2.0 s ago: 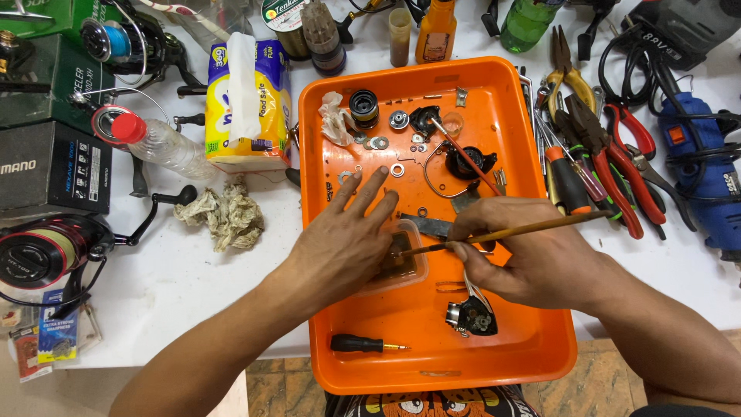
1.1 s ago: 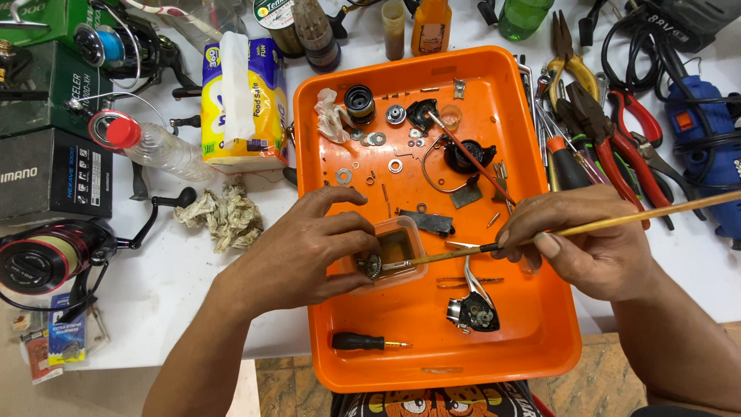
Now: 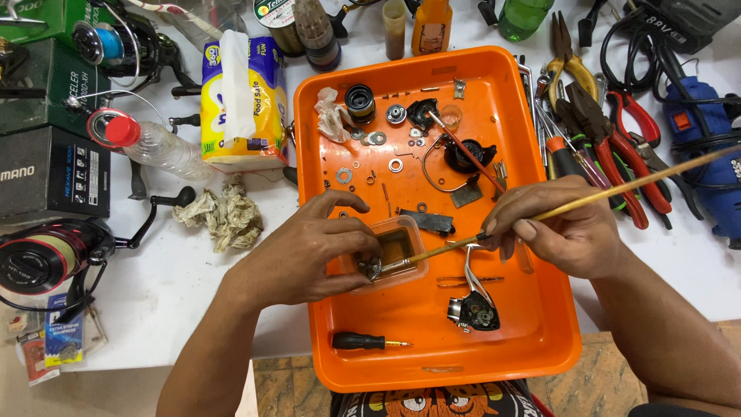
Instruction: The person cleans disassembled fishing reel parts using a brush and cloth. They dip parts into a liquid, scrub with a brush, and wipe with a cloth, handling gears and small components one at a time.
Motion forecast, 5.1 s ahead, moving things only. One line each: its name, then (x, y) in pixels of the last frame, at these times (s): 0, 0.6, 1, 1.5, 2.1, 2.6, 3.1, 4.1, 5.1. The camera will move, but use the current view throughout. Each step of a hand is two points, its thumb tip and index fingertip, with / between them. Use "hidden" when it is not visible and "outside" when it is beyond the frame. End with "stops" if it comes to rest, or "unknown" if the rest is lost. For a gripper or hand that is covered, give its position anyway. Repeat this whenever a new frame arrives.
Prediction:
long yellow-handled brush: (562, 210) (557, 203) (566, 224) (606, 192) (526, 107) (516, 113) stops
metal drive gear with shaft: (372, 268) (372, 270) (371, 265) (371, 262) (371, 265) (370, 266) (359, 261) (403, 257) (403, 251)
small crumpled white tissue: (330, 117) (330, 117) (330, 117) (330, 117) (330, 117) (330, 117) (321, 124) (430, 265) (414, 262)
left hand: (370, 281)/(378, 252) (375, 290)/(377, 259) (376, 283)/(371, 253) (374, 277)/(372, 246) (377, 280)/(368, 249) (375, 278)/(360, 255) (368, 272)/(380, 229) (397, 243)/(384, 240) (406, 263)/(397, 237)
right hand: (516, 225)/(489, 227) (512, 217)/(487, 219) (517, 237)/(492, 238) (567, 191)/(540, 182) (535, 120)/(517, 101) (500, 112)/(490, 96) (316, 123)/(338, 126) (429, 237)/(417, 236) (424, 253)/(433, 247)

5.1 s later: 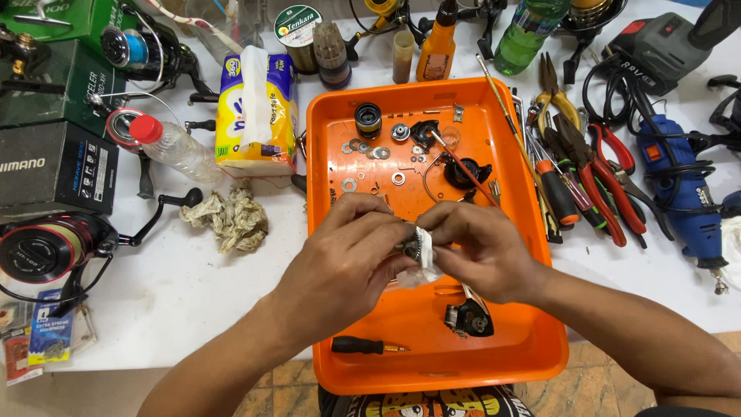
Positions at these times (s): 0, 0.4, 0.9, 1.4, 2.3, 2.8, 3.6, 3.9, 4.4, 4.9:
metal drive gear with shaft: (413, 247) (411, 245) (412, 250) (413, 245) (407, 227) (411, 235) (391, 224) (393, 222) (393, 219) (408, 239)
small crumpled white tissue: (421, 259) (421, 268) (420, 266) (435, 266) (414, 237) (433, 256) (438, 238) (439, 238) (438, 232) (434, 237)
left hand: (418, 256)/(410, 232) (415, 257)/(406, 238) (416, 267)/(410, 243) (415, 256)/(410, 233) (407, 238)/(404, 223) (412, 247)/(407, 219) (391, 241)/(396, 213) (393, 241)/(394, 211) (393, 237)/(395, 207) (409, 258)/(412, 225)
right hand: (431, 251)/(440, 247) (427, 249)/(435, 248) (426, 259)/(435, 256) (430, 239)/(430, 236) (417, 234)/(424, 229) (428, 234)/(434, 226) (450, 217)/(440, 207) (450, 218)/(438, 206) (451, 209)/(446, 205) (442, 233)/(437, 210)

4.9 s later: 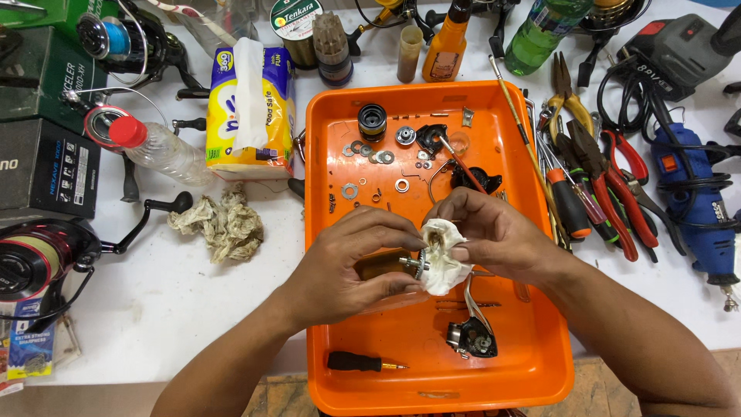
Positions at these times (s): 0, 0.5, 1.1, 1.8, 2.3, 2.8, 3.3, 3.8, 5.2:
red-handled brush: (476, 182) (476, 182) (476, 182) (476, 182) (476, 182) (476, 182) (476, 182) (475, 185) (507, 192)
metal drive gear with shaft: (418, 264) (416, 251) (424, 255) (374, 213) (368, 235) (363, 240) (362, 237) (354, 221) (382, 244)
small crumpled white tissue: (443, 257) (436, 267) (438, 284) (460, 206) (508, 112) (515, 77) (548, 124) stops
left hand: (419, 285)/(423, 249) (420, 271)/(418, 238) (428, 262)/(425, 239) (378, 225)/(375, 194) (371, 252)/(367, 226) (363, 255)/(364, 227) (369, 253)/(363, 229) (357, 238)/(355, 209) (372, 261)/(387, 232)
right hand: (453, 255)/(447, 227) (441, 249)/(439, 241) (432, 257)/(431, 246) (477, 195)/(477, 168) (528, 99)/(529, 87) (528, 52)/(536, 45) (569, 92)/(587, 76) (476, 183)/(496, 183) (493, 175)/(464, 188)

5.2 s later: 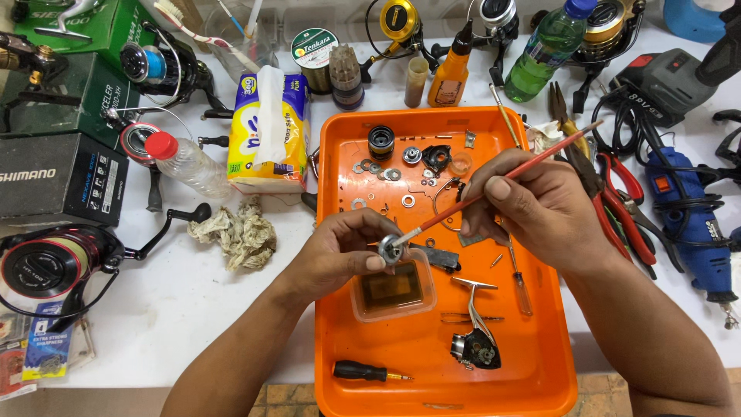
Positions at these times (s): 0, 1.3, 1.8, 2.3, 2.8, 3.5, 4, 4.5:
red-handled brush: hidden hidden (475, 272) (457, 252) (463, 257) (482, 265) hidden (545, 133)
metal drive gear with shaft: (391, 249) (370, 227) (377, 219) (368, 214) (375, 217) (387, 224) (361, 202) (352, 197)
left hand: (382, 264)/(396, 239) (364, 247)/(368, 211) (385, 240)/(371, 207) (372, 233)/(364, 207) (382, 237)/(368, 205) (390, 232)/(379, 216) (371, 218)/(356, 189) (362, 215)/(344, 186)
right hand: (493, 183)/(468, 197) (494, 229)/(469, 229) (475, 264)/(457, 248) (480, 246)/(457, 243) (483, 250)/(462, 245) (485, 258)/(468, 256) (572, 182)/(513, 148) (569, 143)/(536, 120)

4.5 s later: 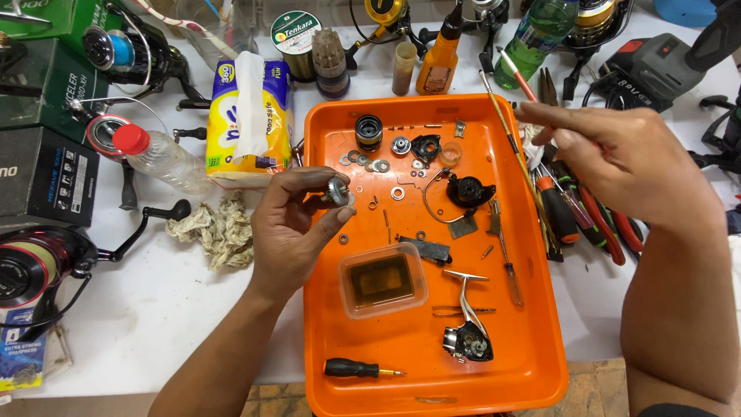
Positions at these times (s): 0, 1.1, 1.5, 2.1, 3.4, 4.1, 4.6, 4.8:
red-handled brush: (553, 127) (458, 188) (447, 230) (422, 272) (495, 183) (493, 196) (492, 202) (495, 207)
metal drive gear with shaft: (338, 192) (350, 244) (355, 245) (373, 295) (408, 217) (413, 225) stops
clear plastic solvent tub: (382, 280) (382, 280) (382, 280) (376, 325) (386, 347) stops
left hand: (349, 211)/(329, 181) (354, 261)/(352, 232) (356, 263)/(356, 238) (369, 310)/(379, 277) (403, 221)/(404, 207) (405, 228)/(402, 204) (385, 241)/(386, 218) (384, 240)/(383, 218)
right hand: (562, 133)/(527, 108) (473, 205)/(459, 162) (441, 221)/(439, 214) (425, 271)/(414, 268) (489, 197)/(487, 190) (492, 204)/(491, 181) (491, 213)/(490, 180) (492, 217)/(494, 182)

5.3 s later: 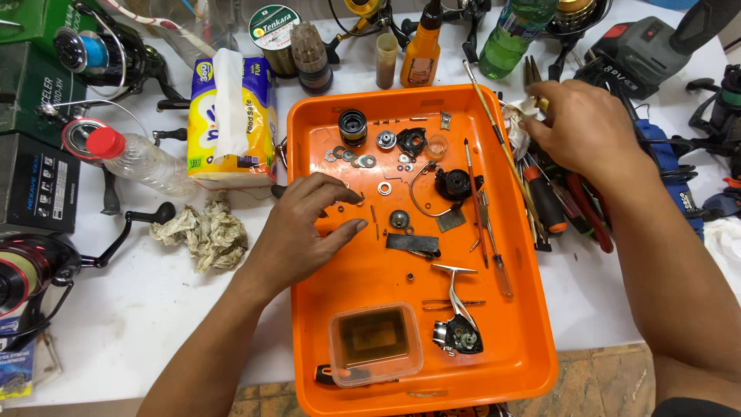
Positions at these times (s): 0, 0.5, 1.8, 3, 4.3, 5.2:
small crumpled white tissue: (518, 125) (533, 78) (351, 202) (369, 248) (267, 192) (267, 212)
dark gray sandpaper strip: (412, 243) (412, 243) (412, 243) (412, 243) (412, 243) (438, 240)
left hand: (364, 222)/(357, 204) (391, 207)/(385, 155) (349, 204)/(342, 180) (361, 242)/(363, 238) (256, 183)/(266, 173) (262, 205)/(274, 197)
right hand: (525, 121)/(533, 91) (570, 82)/(572, 76) (398, 191)/(384, 181) (380, 240)/(378, 243) (424, 217)/(413, 206) (450, 228)/(457, 223)

